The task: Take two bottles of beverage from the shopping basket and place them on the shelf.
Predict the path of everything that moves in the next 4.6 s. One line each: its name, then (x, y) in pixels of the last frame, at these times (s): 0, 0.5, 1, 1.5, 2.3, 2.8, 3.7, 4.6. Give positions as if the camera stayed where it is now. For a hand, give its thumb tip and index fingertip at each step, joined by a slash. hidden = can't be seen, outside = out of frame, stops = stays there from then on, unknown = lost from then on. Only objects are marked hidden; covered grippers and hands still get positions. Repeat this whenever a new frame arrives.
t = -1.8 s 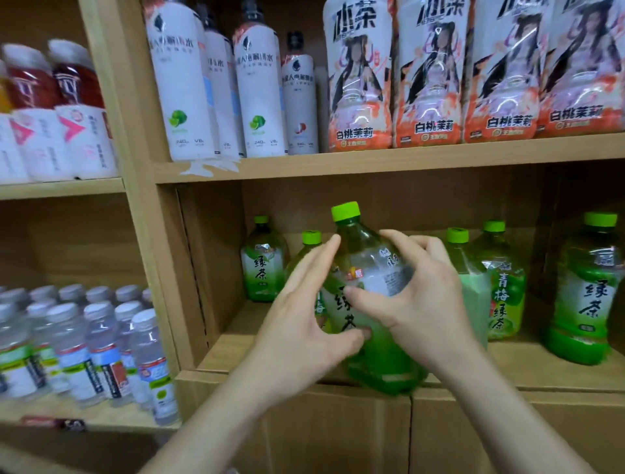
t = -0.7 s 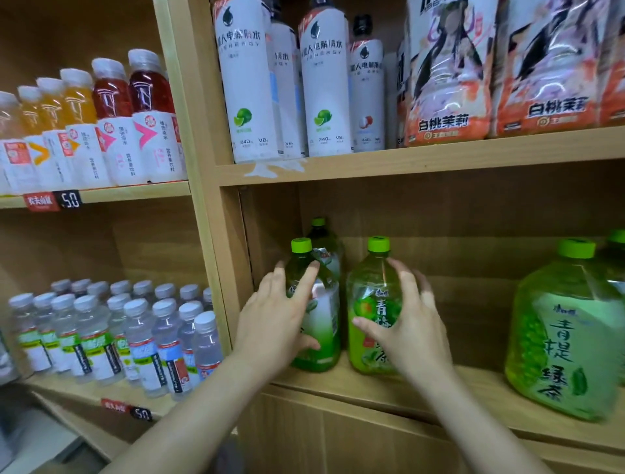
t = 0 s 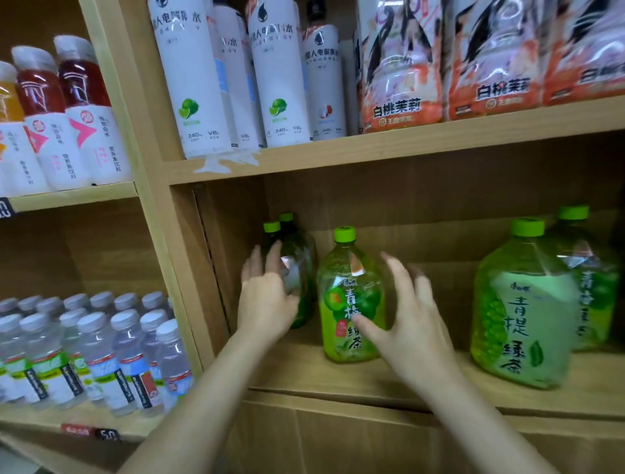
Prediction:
large green plum tea bottle: (350, 296) (358, 295) (372, 279) (376, 262) (368, 256) (362, 261) stops
large green grape tea bottle with pale label: (522, 305) (518, 299) (434, 279) (428, 259) (423, 253) (425, 255) (418, 247) (412, 258)
large green plum tea bottle: (586, 279) (586, 279) (586, 279) (586, 279) (586, 279) (558, 275) (473, 255) (464, 256)
left hand: (296, 290)/(276, 241) (376, 326)/(332, 255) (389, 309)/(354, 243) (372, 279)/(359, 233) (375, 273)/(365, 235) (531, 320)/(509, 270) (430, 285)/(448, 248) (560, 317)/(559, 281)
right hand: (350, 317)/(381, 252) (471, 314)/(550, 259) (412, 302)/(460, 236) (416, 268)/(447, 230) (437, 276)/(447, 226) (524, 289)/(568, 220) (453, 267)/(481, 210) outside

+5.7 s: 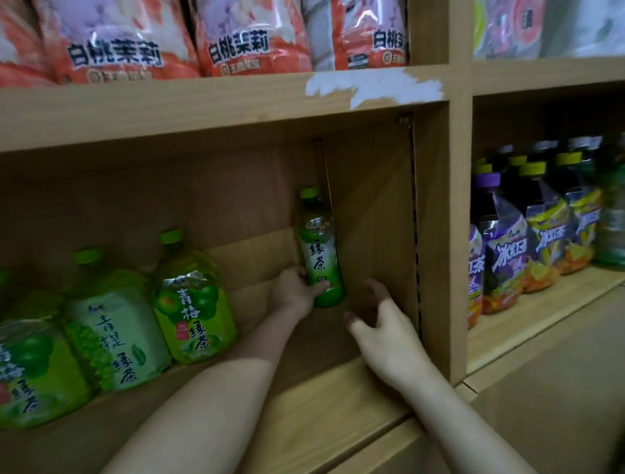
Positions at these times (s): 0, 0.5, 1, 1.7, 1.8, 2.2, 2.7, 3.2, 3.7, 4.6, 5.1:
left hand: (330, 283)/(309, 274) (540, 440)/(544, 440) unknown
right hand: (345, 311)/(361, 273) outside/(492, 437) unknown

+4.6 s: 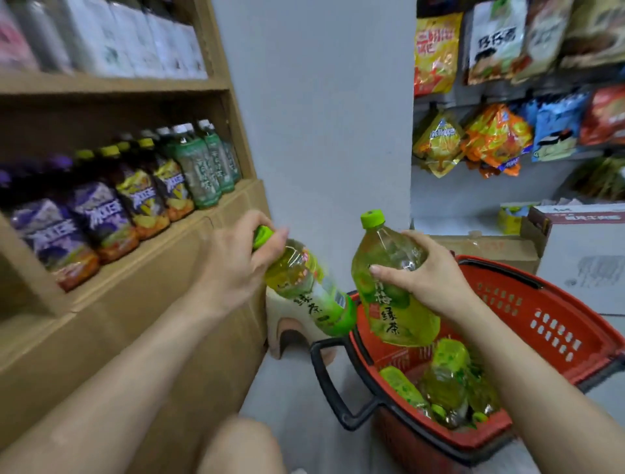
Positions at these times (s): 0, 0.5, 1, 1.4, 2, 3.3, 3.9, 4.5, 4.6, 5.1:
large green plum tea bottle: (393, 283) (66, 320) outside outside outside hidden hidden hidden hidden hidden
slim green tea bottle: (308, 283) outside outside outside outside hidden hidden hidden hidden hidden
large green plum tea bottle: hidden hidden hidden hidden hidden (406, 395) (406, 320) (361, 297) (355, 296) (359, 295)
large green plum tea bottle: (453, 373) (453, 373) (453, 373) (453, 373) (453, 373) (453, 373) (453, 373) (440, 371) (442, 374) (429, 356)
left hand: (286, 228)/(273, 239) outside outside outside outside (388, 344)/(394, 338) (398, 317)/(370, 300) (368, 304)/(353, 287) (362, 301)/(346, 289) (368, 303)/(348, 288)
right hand: (369, 270)/(391, 234) outside/(51, 216) outside outside outside (393, 390)/(408, 357) (408, 307)/(406, 304) (414, 335)/(452, 329) (414, 352)/(456, 338) (415, 337)/(439, 323)

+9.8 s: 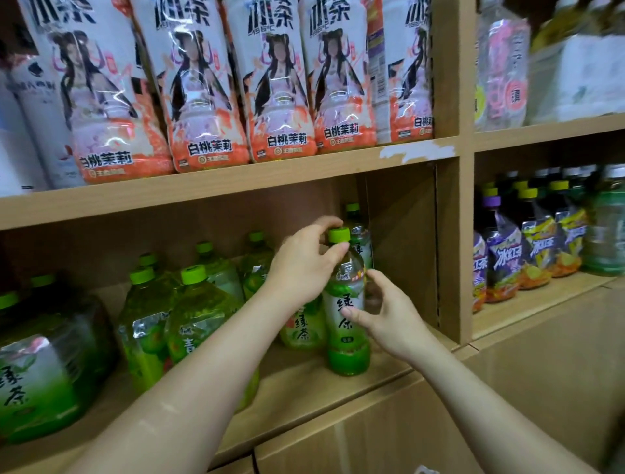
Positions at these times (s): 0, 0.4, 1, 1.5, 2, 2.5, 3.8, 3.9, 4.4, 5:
large green plum tea bottle: (303, 321) (303, 321) (298, 289) (292, 294) (292, 294) (290, 290) (262, 285) (262, 285) (262, 285) (269, 299)
slim green tea bottle: (346, 303) (358, 290) (341, 267) (334, 248) (333, 249) (330, 257) stops
large green plum tea bottle: (205, 332) (205, 332) (205, 332) (205, 332) (205, 332) (221, 342) (223, 331) (226, 329) (217, 313) (218, 315)
left hand: (350, 241)/(345, 216) (359, 292)/(336, 233) (314, 290)/(325, 254) (355, 276)/(343, 254) (360, 286)/(347, 253) (242, 347)/(215, 266) (169, 359)/(117, 320) (152, 362)/(118, 329) (175, 347)/(107, 300) (183, 347)/(167, 289)
right hand: (339, 311)/(350, 273) (356, 310)/(368, 278) (335, 295)/(350, 275) (366, 278)/(366, 253) (364, 262)/(366, 248) (266, 321)/(305, 258) (195, 365)/(186, 279) (202, 358)/(192, 277) (198, 333)/(191, 269) (265, 313)/(272, 255)

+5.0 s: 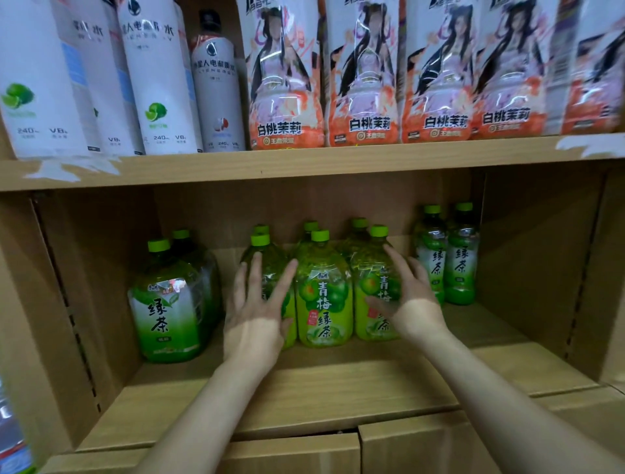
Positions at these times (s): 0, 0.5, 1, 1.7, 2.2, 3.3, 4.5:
left hand: (290, 315)/(289, 258) (296, 320)/(300, 265) outside unknown
right hand: (369, 299)/(384, 243) (393, 318)/(391, 251) outside unknown

